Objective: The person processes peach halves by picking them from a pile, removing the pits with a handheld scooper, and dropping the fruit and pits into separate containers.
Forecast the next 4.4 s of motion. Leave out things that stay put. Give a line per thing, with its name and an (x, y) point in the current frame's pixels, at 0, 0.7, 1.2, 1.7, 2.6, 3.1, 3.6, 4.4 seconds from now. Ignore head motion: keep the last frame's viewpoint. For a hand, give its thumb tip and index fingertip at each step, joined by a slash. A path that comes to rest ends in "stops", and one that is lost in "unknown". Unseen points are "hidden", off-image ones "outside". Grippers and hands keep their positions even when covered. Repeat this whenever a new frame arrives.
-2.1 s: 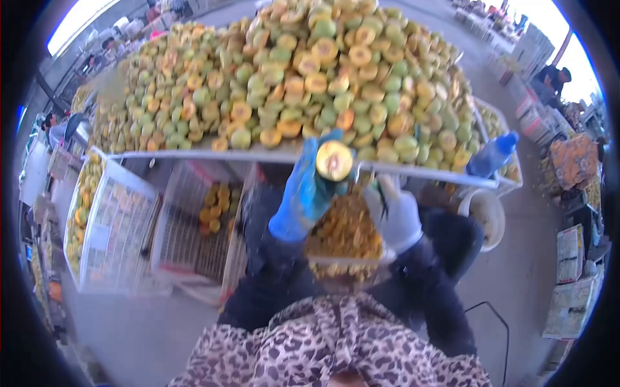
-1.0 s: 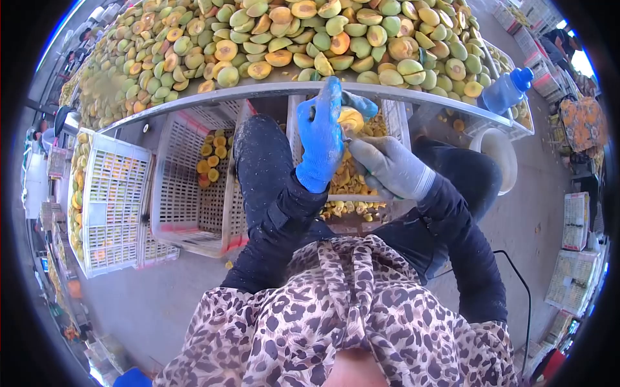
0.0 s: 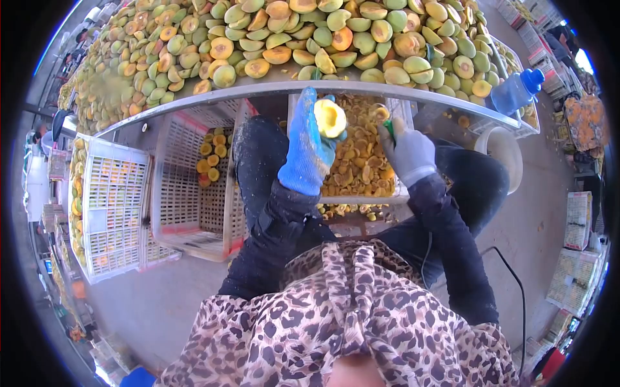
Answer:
green-handled pit scooper: (388, 126) (372, 148) (345, 142) (340, 117) (340, 147) (373, 162) (357, 126) (351, 167)
yellow-orange peach half: (257, 68) (257, 68) (257, 62) (297, 89) (326, 129) (353, 117) (337, 127) hidden
left hand: (306, 98)/(323, 93) (218, 98)/(207, 96) (269, 65)/(249, 55) (264, 62)/(300, 61) (292, 95)/(333, 91) (322, 82)/(355, 93) (315, 105)/(334, 102) (229, 79)/(213, 77)
right hand: (377, 126)/(389, 136) (367, 150)/(376, 146) (339, 146)/(348, 141) (333, 126)/(345, 129) (332, 150)/(339, 153) (368, 142)/(370, 186) (354, 135)/(367, 132) (346, 170)/(356, 168)

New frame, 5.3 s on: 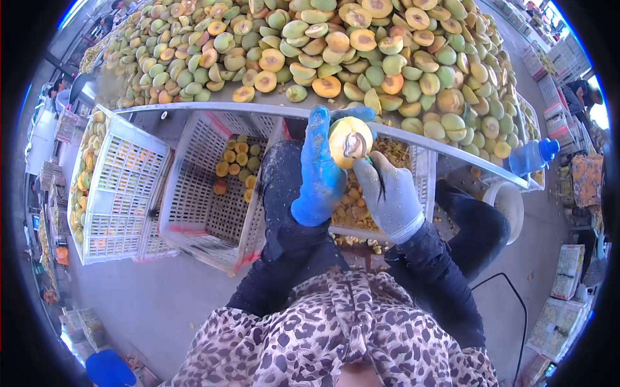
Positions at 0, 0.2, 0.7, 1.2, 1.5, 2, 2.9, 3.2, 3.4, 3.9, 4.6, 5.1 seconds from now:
green-handled pit scooper: (368, 161) (376, 169) (387, 185) (393, 222) (402, 229) (401, 179) (401, 191) (384, 200) (382, 232) (371, 165) (381, 190) (378, 223)
green-skinned peach half: (350, 141) (359, 152) (384, 171) (388, 183) (400, 192) (359, 159) (223, 168) hidden hidden hidden hidden hidden
small green peach half: (296, 93) (296, 93) (296, 93) (296, 93) (296, 93) (296, 93) (296, 93) (296, 93) (295, 94) (356, 145) (367, 176) (366, 183)
left hand: (314, 115)/(359, 111) (330, 131)/(366, 123) (369, 128)/(394, 145) (395, 148)/(406, 167) (408, 168)/(413, 188) (344, 134)/(363, 137) (274, 117)/(264, 109) (307, 94)/(290, 79) (306, 74)/(301, 76) (328, 126)/(357, 122) (350, 150)/(377, 161) (336, 140)/(377, 160)
right hand: (356, 167)/(364, 169) (365, 176)/(375, 176) (376, 187)/(383, 186) (392, 196)/(382, 227) (401, 203)/(399, 241) (407, 185)/(403, 201) (397, 189)/(407, 185) (378, 202)/(387, 201) (379, 220)/(386, 219) (367, 171)/(367, 175) (372, 197)/(390, 195) (380, 201)/(371, 229)

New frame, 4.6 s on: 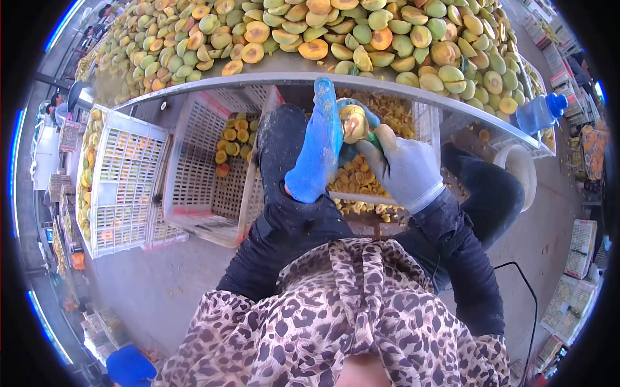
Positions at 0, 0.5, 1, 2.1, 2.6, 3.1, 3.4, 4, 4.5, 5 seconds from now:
green-handled pit scooper: (371, 138) (370, 174) (386, 169) (392, 168) (348, 133) (346, 119) (360, 123) (385, 162) (385, 117) (389, 155)
small green peach half: (353, 123) (352, 130) (367, 128) hidden hidden hidden hidden hidden hidden hidden
yellow peach half: (232, 68) (232, 68) (232, 68) hidden (245, 59) (327, 102) (348, 106) (367, 109) (363, 122) hidden
left hand: (327, 93)/(363, 107) (313, 87)/(361, 104) (342, 92)/(363, 105) (235, 64)/(216, 59) (247, 54)/(251, 46) (319, 83)/(316, 65) (337, 82)/(362, 73) (355, 72)/(381, 90) (348, 103)/(355, 95) (293, 45)/(274, 34)
right hand: (362, 147)/(383, 144) (369, 148)/(364, 182) (381, 149)/(383, 180) (385, 168)/(396, 169) (341, 143)/(347, 136) (337, 125)/(355, 125) (357, 134)/(359, 147) (380, 131)/(382, 178) (383, 125)/(397, 126) (383, 157)/(395, 155)

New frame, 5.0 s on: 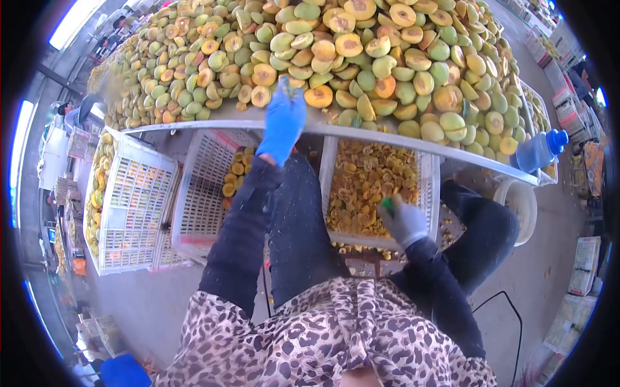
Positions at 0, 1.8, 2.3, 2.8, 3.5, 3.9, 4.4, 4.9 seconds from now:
green-handled pit scooper: (387, 204) (401, 225) (403, 188) (415, 193) (361, 166) (364, 179) (382, 238) (401, 191)
orange-fleshed peach half: hidden (390, 177) (351, 184) (283, 192) hidden hidden hidden hidden
large yellow peach half: hidden (284, 111) (284, 111) (284, 111) (308, 105) (346, 163) (368, 181) (362, 172)
left hand: (298, 96)/(280, 82) (368, 151)/(390, 153) (334, 173)/(349, 167) (275, 177)/(270, 171) (316, 104)/(309, 97) (328, 139)/(354, 137) (358, 151)/(362, 146) (341, 153)/(352, 142)
right hand: (382, 206)/(394, 204) (407, 199)/(401, 241) (397, 191)/(412, 197) (410, 193)/(422, 194) (358, 172)/(360, 174) (358, 188)/(360, 187) (378, 211)/(377, 247) (393, 196)/(400, 204)

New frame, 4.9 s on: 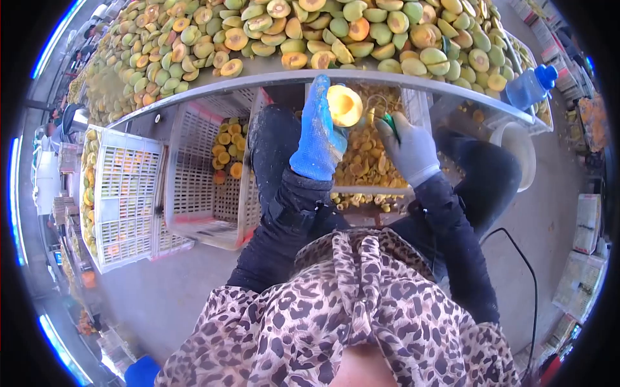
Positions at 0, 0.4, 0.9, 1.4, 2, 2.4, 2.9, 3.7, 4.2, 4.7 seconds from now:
green-handled pit scooper: (387, 119) (384, 118) (361, 153) (339, 84) (336, 122) (340, 120) (343, 123) (354, 159) (377, 118) (399, 137)
large yellow peach half: (343, 105) (352, 135) hidden hidden hidden hidden hidden hidden hidden hidden
orange peach half: (294, 60) (294, 60) (296, 56) (318, 62) (336, 97) (328, 102) (325, 103) (338, 118) (325, 113) hidden
left hand: (317, 87)/(328, 78) (337, 101)/(341, 110) (300, 57)/(271, 43) (298, 41)/(328, 40) (313, 72)/(332, 69) (296, 76)/(321, 67) (287, 74)/(326, 70) (306, 81)/(339, 95) (304, 91)/(326, 90) (234, 117)/(229, 123)
right hand: (378, 123)/(388, 134) (378, 123)/(393, 126) (355, 155)/(369, 156) (332, 89)/(341, 100) (341, 131)/(339, 167) (344, 131)/(338, 141) (345, 138)/(339, 142) (348, 137)/(352, 171) (365, 118)/(377, 126) (394, 135)/(405, 139)

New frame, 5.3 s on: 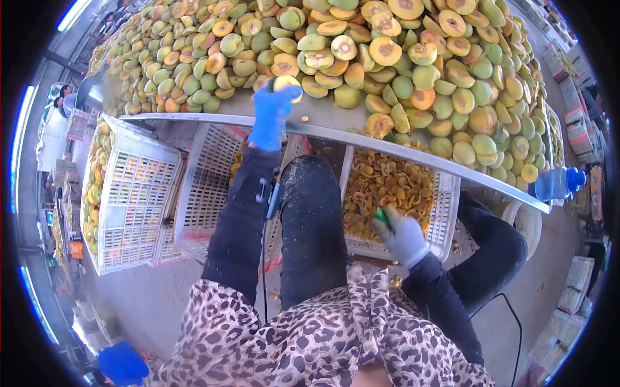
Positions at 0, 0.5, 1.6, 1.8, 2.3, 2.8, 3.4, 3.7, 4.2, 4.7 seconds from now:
green-handled pit scooper: (381, 215) (389, 213) (436, 271) (433, 215) (438, 214) (412, 221) (430, 216) (416, 243) (426, 274) (449, 217)
pale yellow peach half: (287, 89) (375, 191) (389, 195) (392, 200) hidden hidden hidden hidden hidden hidden
brownish-yellow peach half: (379, 125) (379, 125) (379, 125) (379, 125) (379, 125) (386, 116) (422, 199) (423, 224) (428, 234) (408, 195)
left hand: (295, 88)/(293, 80) (351, 171)/(380, 151) (371, 166)/(405, 173) (384, 178)/(395, 170) (303, 177)/(293, 176) (392, 126)/(382, 105) (399, 168)/(432, 174) (408, 182)/(437, 206) (422, 193)/(447, 216) (393, 183)/(410, 178)
right hand: (375, 220)/(383, 215) (380, 223)/(382, 216) (448, 246)/(431, 288) (427, 219)/(437, 222) (431, 214)/(439, 216) (407, 226)/(414, 225) (429, 229)/(419, 229) (426, 247)/(411, 263) (434, 255)/(418, 282) (445, 223)/(447, 223)

